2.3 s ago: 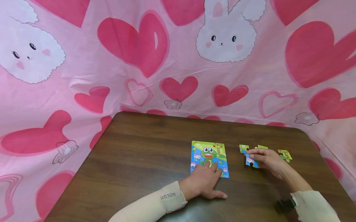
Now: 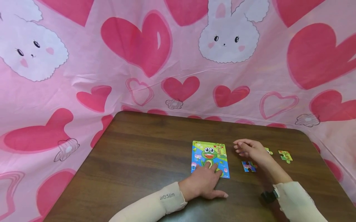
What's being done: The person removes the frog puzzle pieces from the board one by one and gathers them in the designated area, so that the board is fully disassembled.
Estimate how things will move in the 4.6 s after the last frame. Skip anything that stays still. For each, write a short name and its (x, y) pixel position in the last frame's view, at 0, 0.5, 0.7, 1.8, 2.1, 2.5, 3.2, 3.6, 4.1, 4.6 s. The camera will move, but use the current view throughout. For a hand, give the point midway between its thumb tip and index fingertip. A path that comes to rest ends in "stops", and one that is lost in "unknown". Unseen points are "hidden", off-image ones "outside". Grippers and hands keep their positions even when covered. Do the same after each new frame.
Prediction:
right hand: (238, 143) (222, 143) (215, 144) (206, 144) (205, 144) (205, 144) (206, 148) (206, 150) stops

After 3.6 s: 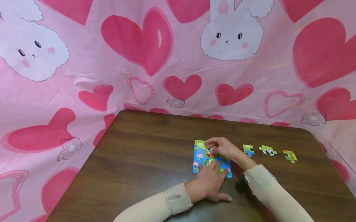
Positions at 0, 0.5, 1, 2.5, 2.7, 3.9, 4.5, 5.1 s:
puzzle piece with red frog mouth: (211, 155) (212, 155) (212, 155) (217, 151) (222, 149) (261, 154) (276, 162) (274, 167)
right hand: (208, 149) (209, 148) (210, 151) (215, 143) (220, 141) (259, 144) (271, 151) (268, 158)

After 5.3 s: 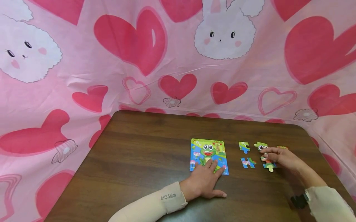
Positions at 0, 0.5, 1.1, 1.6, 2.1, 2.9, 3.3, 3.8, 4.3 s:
left hand: (227, 183) (227, 183) (227, 183) (226, 185) (225, 189) stops
right hand: (265, 155) (267, 153) (272, 151) (261, 145) (245, 140) (220, 142) (217, 144) (216, 147) (215, 153)

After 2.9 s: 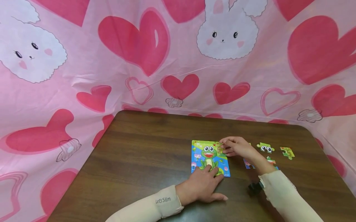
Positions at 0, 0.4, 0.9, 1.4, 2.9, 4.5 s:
blue and green edge puzzle piece: (221, 157) (221, 157) (221, 157) (223, 155) (249, 152) (294, 169)
right hand: (222, 143) (220, 144) (218, 147) (217, 153) (248, 146) (292, 163)

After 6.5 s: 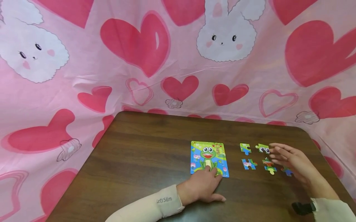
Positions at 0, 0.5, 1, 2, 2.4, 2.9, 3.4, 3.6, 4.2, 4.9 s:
blue corner puzzle piece with lily pad: (196, 168) (196, 168) (196, 168) (196, 168) (196, 168) (196, 167) (196, 166) (201, 161) (223, 155) (250, 167)
left hand: (223, 192) (222, 194) (221, 197) (219, 202) (219, 202) (219, 202) (218, 202) (219, 201) (221, 194) (222, 192)
right hand: (275, 149) (243, 145) (221, 146) (195, 153) (194, 153) (193, 162) (193, 162) (197, 157) (218, 149) (247, 161)

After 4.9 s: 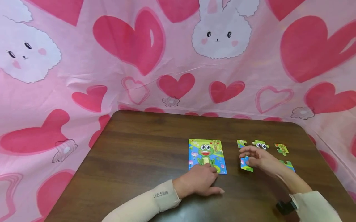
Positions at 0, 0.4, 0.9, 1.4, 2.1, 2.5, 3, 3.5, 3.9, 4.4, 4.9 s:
blue corner puzzle piece with lily pad: (246, 164) (254, 173) (253, 181) (253, 182) (253, 182) (253, 182) (253, 182) (253, 182) hidden hidden hidden
right hand: (244, 158) (250, 165) (249, 173) (251, 170) (251, 161) (242, 153) (223, 146) (209, 145) (202, 146) (197, 148) (195, 154)

